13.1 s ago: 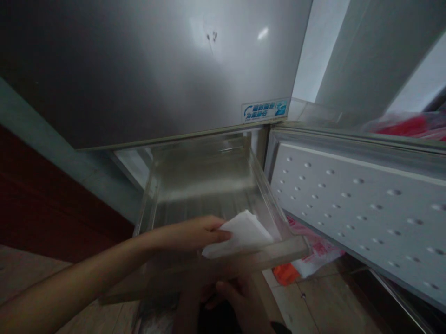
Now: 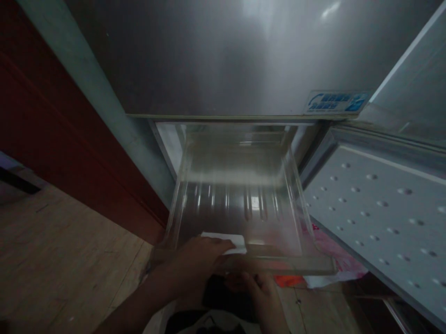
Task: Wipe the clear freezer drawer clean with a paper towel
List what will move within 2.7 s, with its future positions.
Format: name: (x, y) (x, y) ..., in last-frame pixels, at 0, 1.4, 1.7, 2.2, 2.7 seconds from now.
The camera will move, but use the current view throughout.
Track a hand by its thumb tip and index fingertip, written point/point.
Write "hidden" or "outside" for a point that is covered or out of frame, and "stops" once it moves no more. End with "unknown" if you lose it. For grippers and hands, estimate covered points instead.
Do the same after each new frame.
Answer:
white paper towel: (228, 243) (276, 253) (218, 241) (241, 249) (302, 255)
left hand: (218, 254)/(231, 252) (265, 266)/(268, 263) (197, 251)/(213, 242) (228, 256)/(236, 256) (291, 262)/(288, 258)

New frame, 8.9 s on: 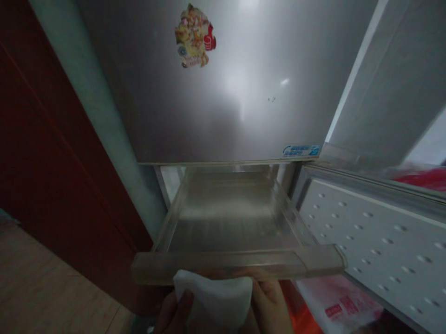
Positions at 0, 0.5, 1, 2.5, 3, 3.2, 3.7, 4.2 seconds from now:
white paper towel: hidden (235, 261) (228, 242) hidden (271, 274) (282, 255) (308, 212) (307, 217)
clear plastic freezer drawer: (233, 227) (237, 211) (234, 204) (228, 200) stops
right hand: (242, 275)/(232, 278) (254, 239)/(247, 243) (246, 226)/(238, 226) unknown

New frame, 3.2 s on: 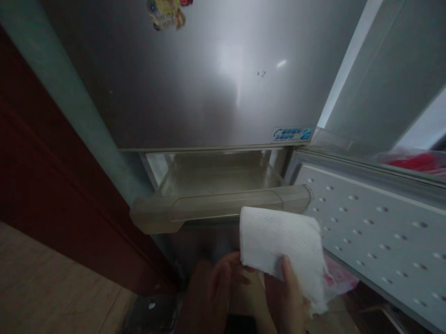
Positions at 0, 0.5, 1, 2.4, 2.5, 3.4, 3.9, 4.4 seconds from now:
white paper towel: (269, 238) (295, 196) (294, 201) (197, 212) (223, 208) (193, 215) (155, 219) (243, 211)

